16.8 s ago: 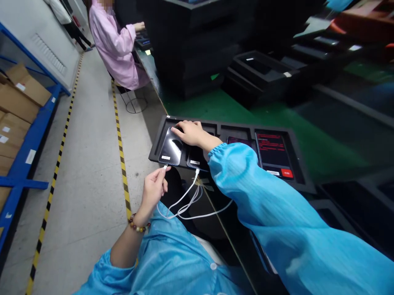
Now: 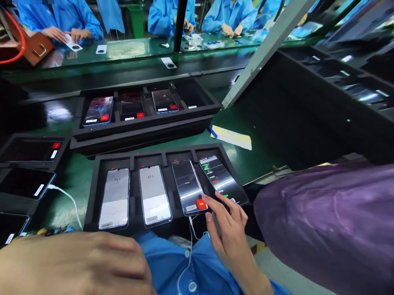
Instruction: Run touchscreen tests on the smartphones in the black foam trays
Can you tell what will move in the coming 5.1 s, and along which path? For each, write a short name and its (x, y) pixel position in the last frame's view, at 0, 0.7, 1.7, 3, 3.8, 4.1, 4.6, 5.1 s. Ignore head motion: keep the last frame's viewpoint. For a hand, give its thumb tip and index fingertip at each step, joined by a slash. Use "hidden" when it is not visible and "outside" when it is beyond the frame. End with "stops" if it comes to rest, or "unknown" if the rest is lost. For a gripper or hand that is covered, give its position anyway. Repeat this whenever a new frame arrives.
white earphone cable: (188, 261) (188, 261) (215, 265) (170, 279) stops
right hand: (210, 215)/(201, 199) (260, 197)/(250, 186) (266, 207)/(250, 192) (163, 215)/(157, 197) (158, 218)/(154, 201) (158, 223)/(151, 205) (166, 214)/(161, 198) (163, 216)/(152, 197)

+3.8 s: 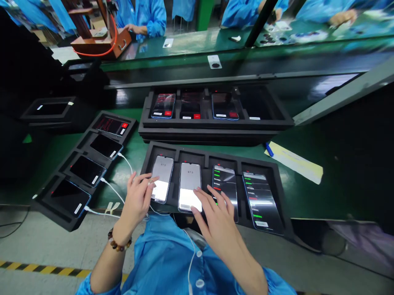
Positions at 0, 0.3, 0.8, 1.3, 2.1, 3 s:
left hand: (151, 184)/(156, 189) (143, 180)/(148, 184) (148, 177)/(153, 182) (146, 179)/(151, 182) (186, 219)/(187, 237) (189, 215)/(193, 218)
right hand: (194, 208)/(192, 193) (194, 211)/(189, 195) (202, 207)/(199, 193) (198, 208)/(193, 189) (195, 179)/(191, 167) (230, 170)/(218, 159)

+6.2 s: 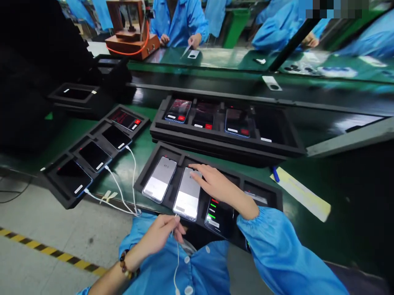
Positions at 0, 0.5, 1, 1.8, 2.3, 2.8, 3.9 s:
white earphone cable: (177, 264) (183, 265) (187, 261) (205, 268) stops
left hand: (183, 214)/(184, 236) (183, 211)/(184, 230) (187, 219)/(185, 228) (160, 180)/(157, 169) (201, 215)/(204, 188) (203, 226)/(205, 199) (198, 209)/(199, 198)

